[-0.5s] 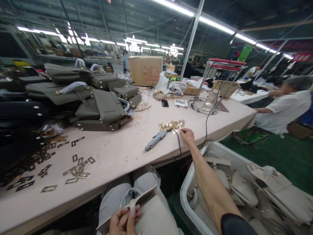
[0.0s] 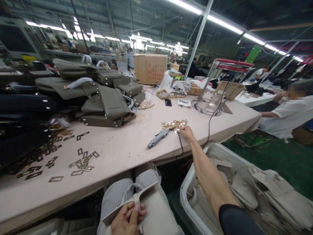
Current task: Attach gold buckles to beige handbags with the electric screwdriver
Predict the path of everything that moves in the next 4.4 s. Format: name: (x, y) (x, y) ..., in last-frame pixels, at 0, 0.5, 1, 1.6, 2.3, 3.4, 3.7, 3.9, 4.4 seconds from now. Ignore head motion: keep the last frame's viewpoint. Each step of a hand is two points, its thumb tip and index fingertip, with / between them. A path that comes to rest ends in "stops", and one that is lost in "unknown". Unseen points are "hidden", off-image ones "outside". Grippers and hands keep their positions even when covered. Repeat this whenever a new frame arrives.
beige handbag: (149, 215) (149, 219) (148, 223) (147, 225) (141, 234) outside outside outside outside
gold buckle plate: hidden hidden (176, 131) (184, 134) (157, 167) (134, 207) (135, 208) (135, 207) (137, 211)
left hand: (141, 202)/(138, 203) (142, 203)/(141, 205) (142, 206)/(140, 206) (140, 209)/(138, 208) (139, 209)/(140, 206) (137, 212)/(140, 203) (138, 211)/(140, 204) (139, 210)/(140, 205) (138, 208)/(139, 209)

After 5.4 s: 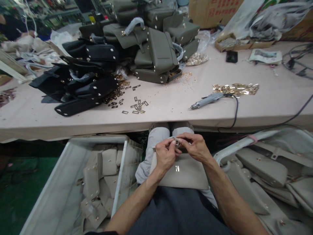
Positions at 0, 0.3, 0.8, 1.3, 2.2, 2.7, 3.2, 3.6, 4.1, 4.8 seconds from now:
beige handbag: (180, 169) (181, 170) (180, 172) (180, 171) (180, 172) (178, 170) (179, 167) (182, 161) (182, 156) (181, 168)
gold buckle plate: (177, 143) (178, 143) (178, 141) (179, 140) (178, 139) (174, 136) (176, 136) (179, 133) (178, 131) (181, 138)
left hand: (178, 140)/(179, 139) (179, 141)/(181, 143) (182, 141)/(180, 140) (182, 141)/(180, 140) (182, 139)/(179, 139) (179, 137)/(180, 138) (181, 136)/(181, 138) (184, 132)/(184, 136) (182, 130)/(184, 134) (184, 136)/(185, 139)
right hand: (179, 140)/(176, 139) (179, 140)/(177, 139) (179, 138)/(178, 137) (179, 137)/(179, 135) (176, 135)/(177, 135) (175, 133)/(175, 135) (176, 133)/(175, 136) (179, 129)/(179, 133) (179, 128)/(178, 132) (181, 130)/(180, 135)

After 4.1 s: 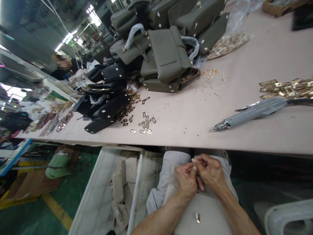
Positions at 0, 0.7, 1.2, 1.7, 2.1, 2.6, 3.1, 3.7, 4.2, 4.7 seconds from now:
beige handbag: (197, 212) (195, 233) (177, 222) (165, 214) (166, 212) (172, 215) (175, 215) stops
gold buckle plate: (194, 163) (197, 178) (176, 171) (165, 168) (165, 166) (170, 167) (173, 168) stops
rectangular metal backing plate: hidden hidden hidden (144, 132) (143, 136) (168, 166) (172, 167) (175, 166) stops
left hand: (199, 165)/(205, 167) (200, 179)/(204, 180) (177, 174)/(185, 176) (165, 169)/(172, 171) (165, 168)/(170, 168) (171, 168)/(178, 167) (175, 171)/(182, 168) (176, 171)/(183, 166) (176, 170)/(182, 162) (176, 171)/(182, 163)
right hand: (194, 160)/(195, 164) (197, 166)/(197, 170) (171, 152)/(175, 154) (145, 136)/(144, 130) (144, 141)/(143, 134) (168, 165)/(171, 160) (171, 164)/(174, 161) (174, 165)/(177, 161) stops

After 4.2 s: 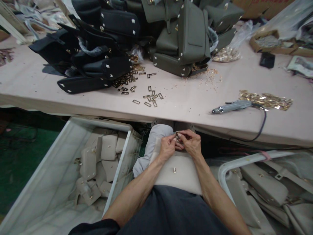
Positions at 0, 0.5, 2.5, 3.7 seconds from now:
left hand: (180, 138)/(182, 134) (180, 138)/(181, 134) (179, 137)/(180, 140) (178, 136)/(179, 140)
right hand: (180, 134)/(178, 133) (179, 135)/(177, 133) (231, 99)/(242, 95) (198, 86)/(207, 80)

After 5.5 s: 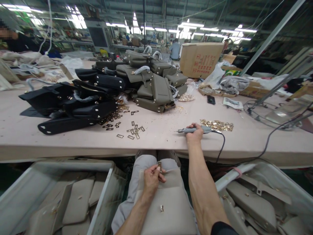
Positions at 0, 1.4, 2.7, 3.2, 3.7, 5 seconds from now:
grey electric screwdriver: (195, 131) (192, 129) (198, 130) (197, 130) (197, 130) (186, 154)
right hand: (195, 123)/(196, 125) (191, 124)/(194, 126) (198, 124)/(201, 127) (195, 124)/(199, 126) (195, 124)/(199, 126) (181, 146)/(184, 148)

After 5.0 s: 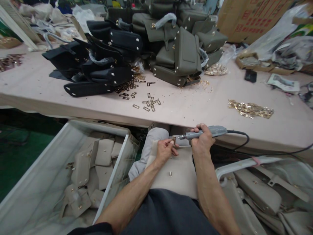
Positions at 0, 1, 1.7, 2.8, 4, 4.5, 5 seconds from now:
grey electric screwdriver: (204, 133) (205, 134) (207, 135) (208, 136) (204, 141) (198, 139) hidden
right hand: (201, 124)/(204, 127) (202, 125)/(205, 128) (204, 126)/(207, 128) (205, 127)/(208, 129) (195, 128)/(196, 130) (186, 129)/(187, 129) unknown

